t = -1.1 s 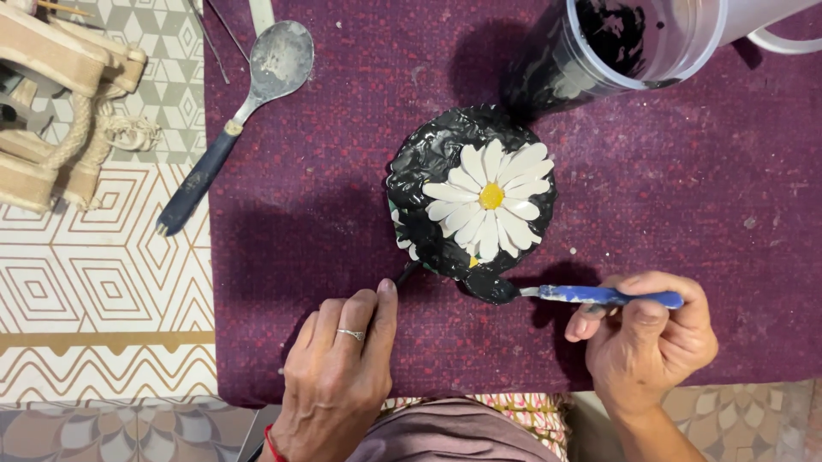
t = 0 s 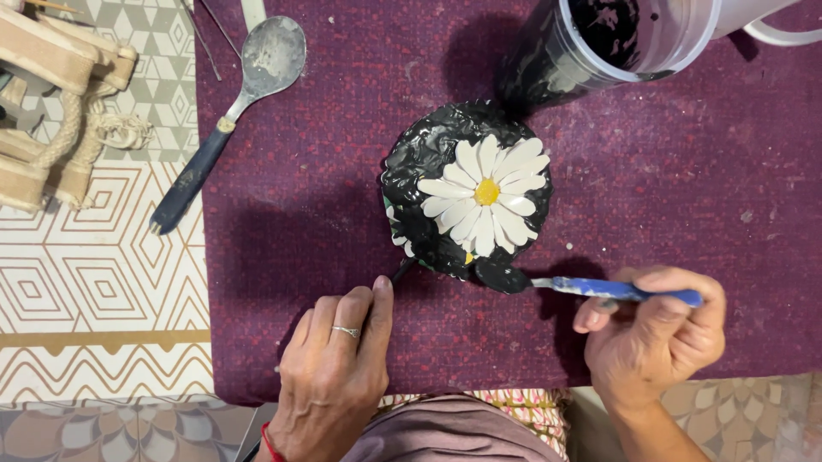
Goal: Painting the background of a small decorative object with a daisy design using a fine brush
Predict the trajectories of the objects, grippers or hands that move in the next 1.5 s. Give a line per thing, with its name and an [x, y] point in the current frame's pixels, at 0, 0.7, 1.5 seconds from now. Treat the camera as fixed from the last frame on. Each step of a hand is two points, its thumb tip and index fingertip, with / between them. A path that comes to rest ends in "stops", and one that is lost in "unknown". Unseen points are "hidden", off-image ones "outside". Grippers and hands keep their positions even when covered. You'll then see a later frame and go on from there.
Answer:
right hand: [678, 306]/[651, 290] [665, 295]/[641, 278] [655, 286]/[630, 276]

